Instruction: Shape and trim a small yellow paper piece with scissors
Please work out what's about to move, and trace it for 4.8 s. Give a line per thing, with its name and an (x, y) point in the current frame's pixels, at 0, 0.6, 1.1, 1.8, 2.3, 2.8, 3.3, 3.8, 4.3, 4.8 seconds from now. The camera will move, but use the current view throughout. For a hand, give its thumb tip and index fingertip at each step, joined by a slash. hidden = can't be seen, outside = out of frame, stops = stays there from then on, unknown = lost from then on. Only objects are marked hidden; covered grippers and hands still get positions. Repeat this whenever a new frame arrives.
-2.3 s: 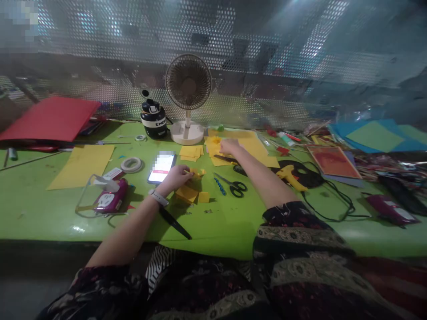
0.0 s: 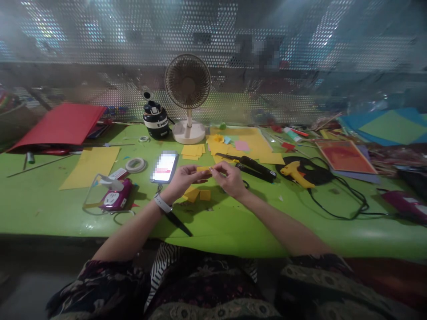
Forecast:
left hand: (207, 173)/(206, 173) (207, 173)/(206, 173) (205, 172)/(204, 168) (200, 168)/(196, 160) (198, 167)/(196, 161) (201, 167)/(199, 171) (203, 171)/(199, 174) (206, 172)/(206, 173) (205, 169)/(205, 172) (207, 174)/(211, 173)
right hand: (210, 170)/(211, 173) (209, 168)/(216, 172) (208, 170)/(215, 178) (213, 168)/(217, 175) (209, 169)/(216, 176) (204, 174)/(207, 182) (209, 182)/(200, 177) (206, 175)/(204, 175) (208, 173)/(209, 173) (207, 170)/(212, 171)

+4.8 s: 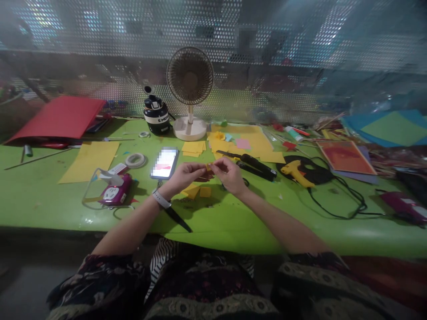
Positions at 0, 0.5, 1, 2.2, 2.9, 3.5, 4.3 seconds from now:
small yellow paper piece: (208, 168) (208, 167) (210, 167) (181, 143) (198, 157) (201, 159) (202, 160)
black-handled scissors: (245, 182) (245, 182) (245, 182) (234, 181) (234, 180) (234, 170) (219, 177)
left hand: (208, 171)/(212, 170) (208, 171)/(211, 171) (208, 170)/(210, 171) (182, 144)/(181, 148) (200, 159)/(199, 162) (202, 161)/(199, 165) (203, 163)/(201, 167)
right hand: (209, 166)/(213, 168) (209, 167)/(213, 169) (213, 161)/(216, 166) (240, 182)/(246, 182) (240, 187)/(242, 186) (229, 173)/(235, 171) (214, 184)/(218, 185)

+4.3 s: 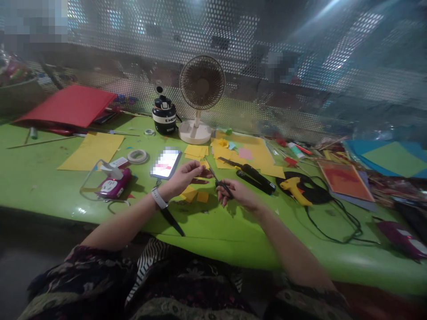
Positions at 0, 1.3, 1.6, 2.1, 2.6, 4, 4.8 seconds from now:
black-handled scissors: (219, 183) (219, 184) (219, 184) (219, 185) (219, 184) (220, 185) (231, 181)
right hand: (213, 190)/(216, 191) (211, 188)/(217, 191) (211, 187)/(217, 191) (211, 187)/(218, 192) (211, 188)/(218, 192) (211, 187)/(219, 193) (230, 186)/(236, 187)

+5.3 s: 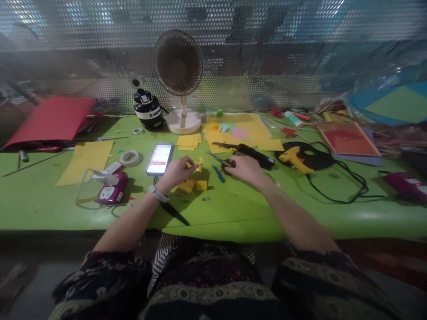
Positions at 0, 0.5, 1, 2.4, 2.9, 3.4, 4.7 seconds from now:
small yellow paper piece: (189, 165) (210, 170) (207, 166) (194, 152) (196, 153) (196, 153) (198, 156)
black-handled scissors: (224, 164) (220, 159) (219, 156) (216, 167) stops
left hand: (199, 167)/(194, 168) (206, 176)/(205, 175) (207, 171)/(201, 163) (197, 156)/(192, 158) stops
right hand: (225, 168)/(231, 168) (212, 165)/(219, 161) (213, 168)/(218, 158) (209, 175)/(215, 174) (210, 175)/(215, 175) (208, 176)/(217, 174) (211, 175)/(220, 175)

